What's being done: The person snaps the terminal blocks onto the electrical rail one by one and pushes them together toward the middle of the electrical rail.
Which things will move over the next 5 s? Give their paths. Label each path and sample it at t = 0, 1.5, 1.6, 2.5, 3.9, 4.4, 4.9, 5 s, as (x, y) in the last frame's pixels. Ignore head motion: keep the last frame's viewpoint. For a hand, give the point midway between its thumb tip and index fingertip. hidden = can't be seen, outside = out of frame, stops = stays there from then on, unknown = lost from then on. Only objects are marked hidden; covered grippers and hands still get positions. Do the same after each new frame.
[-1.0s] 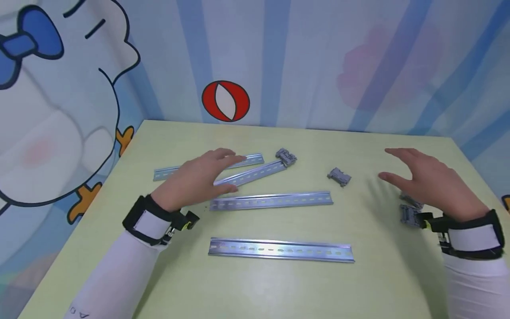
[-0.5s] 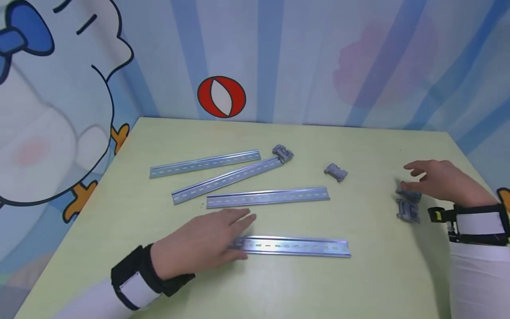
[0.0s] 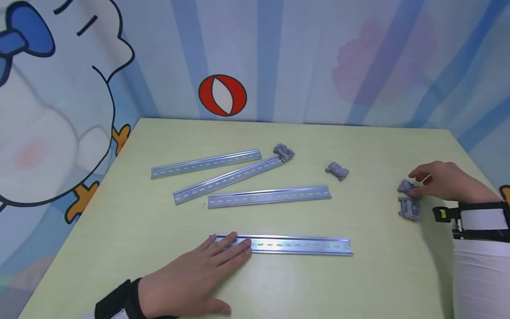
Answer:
slotted metal DIN rail: (280, 245) (296, 222) (296, 221) hidden hidden hidden hidden hidden
gray terminal block: (408, 187) (404, 183) (402, 182) (356, 205) (353, 208) (352, 208) (349, 209) (345, 209)
left hand: (243, 272) (260, 242) (259, 242) unknown
right hand: (398, 184) (391, 180) (389, 180) (345, 200) (340, 198) (344, 200) (341, 200) (338, 200)

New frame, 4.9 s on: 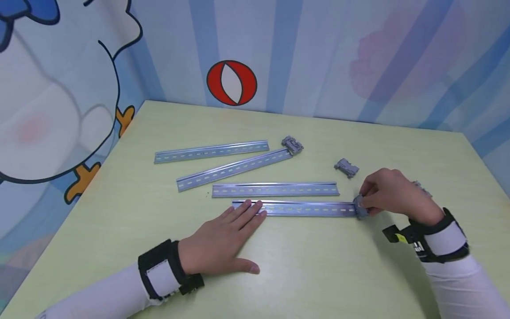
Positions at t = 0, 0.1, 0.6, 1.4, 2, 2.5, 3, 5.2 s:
gray terminal block: (360, 207) (356, 207) (344, 206) (322, 207) (315, 206) (304, 206) (295, 205) (293, 206)
right hand: (350, 199) (347, 198) (336, 199) (316, 197) (309, 199) (298, 198) (289, 199) (418, 207)

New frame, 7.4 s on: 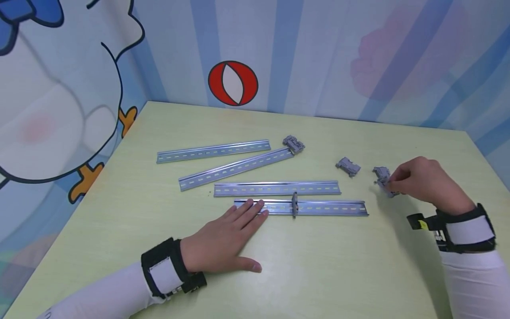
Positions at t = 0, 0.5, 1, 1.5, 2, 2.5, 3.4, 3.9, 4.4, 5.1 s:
gray terminal block: (387, 186) (377, 200) (369, 207) (366, 207) (364, 207) (364, 207) (364, 205) (352, 205) (332, 205) (311, 205)
right hand: (375, 186) (366, 193) (358, 199) (357, 200) (353, 198) (350, 198) (354, 197) (345, 198) (326, 198) (306, 198)

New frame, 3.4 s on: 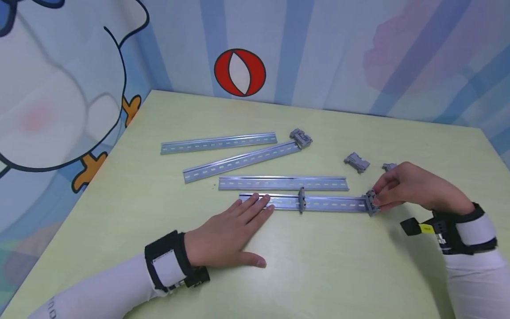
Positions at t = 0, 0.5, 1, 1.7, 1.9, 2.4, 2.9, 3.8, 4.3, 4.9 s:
gray terminal block: (371, 203) (360, 202) (339, 202) (317, 201) (311, 201) (304, 199) stops
right hand: (363, 195) (353, 196) (334, 195) (313, 194) (309, 195) (302, 196) (301, 195) (329, 175) (401, 148) (425, 179)

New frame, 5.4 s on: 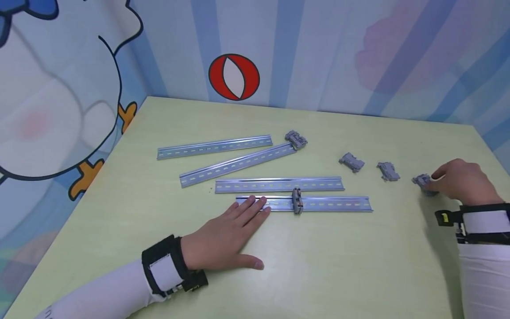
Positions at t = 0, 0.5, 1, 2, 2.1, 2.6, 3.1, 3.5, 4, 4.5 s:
gray terminal block: (425, 183) (421, 182) (418, 188) (383, 206) (380, 205) (372, 203) (368, 201) stops
right hand: (418, 183) (413, 181) (406, 183) (370, 199) (368, 199) (361, 196) stops

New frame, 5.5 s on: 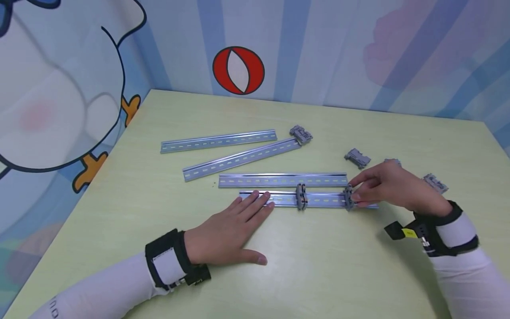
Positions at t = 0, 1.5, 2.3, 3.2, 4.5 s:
slotted metal DIN rail: hidden hidden hidden (308, 200) (336, 189)
gray terminal block: (299, 197) (299, 197) (299, 197) (299, 197) (325, 185)
gray terminal block: (304, 197) (304, 197) (304, 197) (304, 197) (329, 186)
gray terminal block: (349, 198) (308, 197) (306, 197) (306, 196) (334, 186)
right hand: (344, 189) (304, 190) (302, 191) (353, 198) (383, 184)

